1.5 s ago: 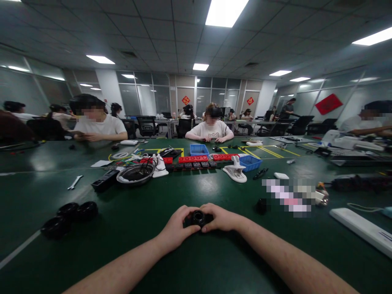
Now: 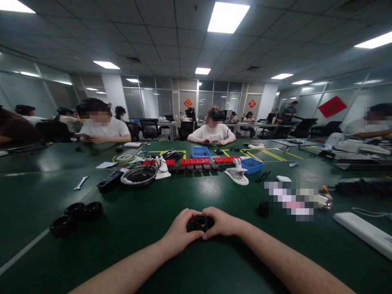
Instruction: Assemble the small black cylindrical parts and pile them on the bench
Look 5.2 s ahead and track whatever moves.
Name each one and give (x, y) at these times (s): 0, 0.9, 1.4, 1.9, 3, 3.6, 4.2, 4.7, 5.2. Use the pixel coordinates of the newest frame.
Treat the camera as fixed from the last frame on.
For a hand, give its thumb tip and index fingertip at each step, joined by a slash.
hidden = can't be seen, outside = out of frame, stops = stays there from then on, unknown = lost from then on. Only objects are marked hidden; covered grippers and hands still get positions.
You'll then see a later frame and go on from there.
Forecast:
left hand: (203, 234)/(203, 219) (201, 232)/(204, 217) (199, 226)/(198, 214) (200, 228)/(203, 213) (200, 228)/(203, 213) (200, 230)/(202, 217) (200, 228)/(202, 212) (203, 230)/(203, 217) (200, 227)/(199, 214)
right hand: (204, 241)/(203, 225) (206, 238)/(198, 225) (195, 232)/(202, 220) (206, 235)/(200, 224) (206, 236)/(197, 221) (203, 240)/(202, 223) (201, 238)/(195, 219) (205, 239)/(199, 225) (195, 237)/(200, 218)

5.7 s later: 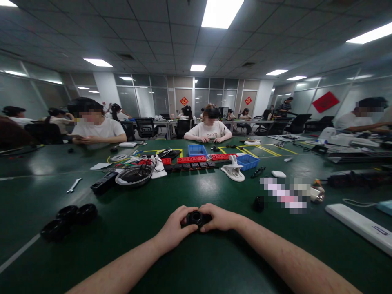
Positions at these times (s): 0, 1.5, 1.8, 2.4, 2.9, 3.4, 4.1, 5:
left hand: (197, 226)/(199, 211) (198, 231)/(198, 216) (197, 227)/(194, 216) (198, 227)/(198, 214) (197, 227)/(195, 216) (197, 227)/(198, 214) (198, 230)/(196, 217) (197, 229)/(198, 214)
right hand: (202, 233)/(198, 222) (199, 239)/(200, 222) (191, 233)/(201, 221) (201, 236)/(196, 223) (193, 235)/(200, 221) (201, 236)/(195, 221) (195, 238)/(199, 220) (203, 235)/(195, 223)

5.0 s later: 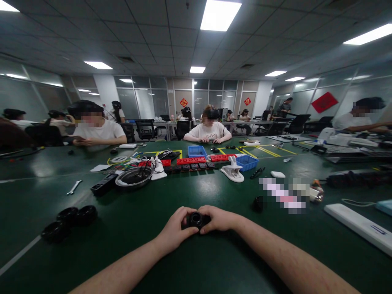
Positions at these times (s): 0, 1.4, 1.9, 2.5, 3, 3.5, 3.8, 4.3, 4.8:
right hand: (202, 235)/(195, 224) (200, 236)/(196, 223) (192, 238)/(197, 219) (201, 236)/(198, 223) (194, 240)/(196, 219) (203, 236)/(198, 224) (193, 235)/(200, 221) (202, 235)/(197, 224) (202, 236)/(201, 225)

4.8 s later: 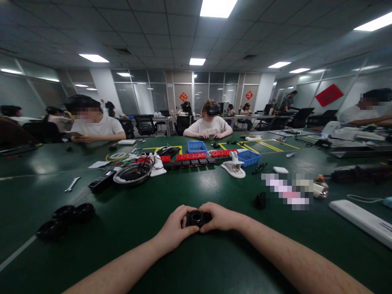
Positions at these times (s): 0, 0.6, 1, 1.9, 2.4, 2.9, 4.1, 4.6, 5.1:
right hand: (202, 234)/(201, 223) (191, 234)/(200, 218) (200, 237)/(197, 222) (191, 231)/(199, 216) (203, 233)/(196, 223) (198, 238)/(198, 221) (199, 237)/(200, 221) (191, 235)/(200, 215) (191, 229)/(190, 209)

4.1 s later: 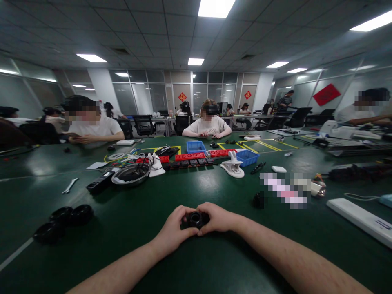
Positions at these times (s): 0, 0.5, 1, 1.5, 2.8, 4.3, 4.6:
black cylindrical part with hollow neck: (194, 220) (191, 216) (189, 220) (183, 216) (37, 239) hidden hidden
black threaded ring: (200, 220) (197, 217) (196, 217) (204, 205) (202, 209) (44, 229) (51, 235)
left hand: (197, 230)/(197, 216) (195, 224)/(191, 213) (196, 230)/(192, 219) (189, 223)/(186, 212) (83, 234)/(62, 232) (57, 227)/(56, 214) (63, 235)/(57, 222)
right hand: (198, 237)/(199, 221) (190, 235)/(199, 215) (190, 229)/(188, 210) (203, 212)/(202, 199) (199, 219)/(197, 198) (201, 208)/(198, 196) (201, 209)/(198, 196)

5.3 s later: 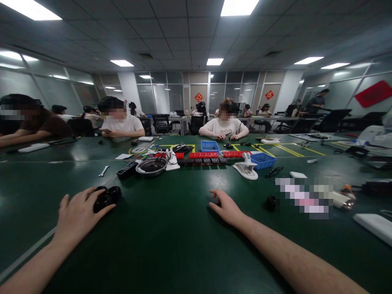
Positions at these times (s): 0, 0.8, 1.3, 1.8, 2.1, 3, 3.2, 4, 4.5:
small black cylindrical assembly: (271, 203) (271, 203) (271, 203) (271, 203) (271, 203) (212, 205) (212, 207) (210, 203) (210, 204)
left hand: (110, 201)/(103, 189) (234, 229)/(231, 203) (234, 226)/(231, 202) unknown
right hand: (212, 204)/(209, 193) (262, 158)/(263, 149) (314, 192)/(324, 200) (305, 183)/(310, 187) (268, 201)/(266, 183) (214, 218)/(208, 206) (214, 218)/(208, 207) (205, 215)/(208, 200) (212, 215)/(210, 206)

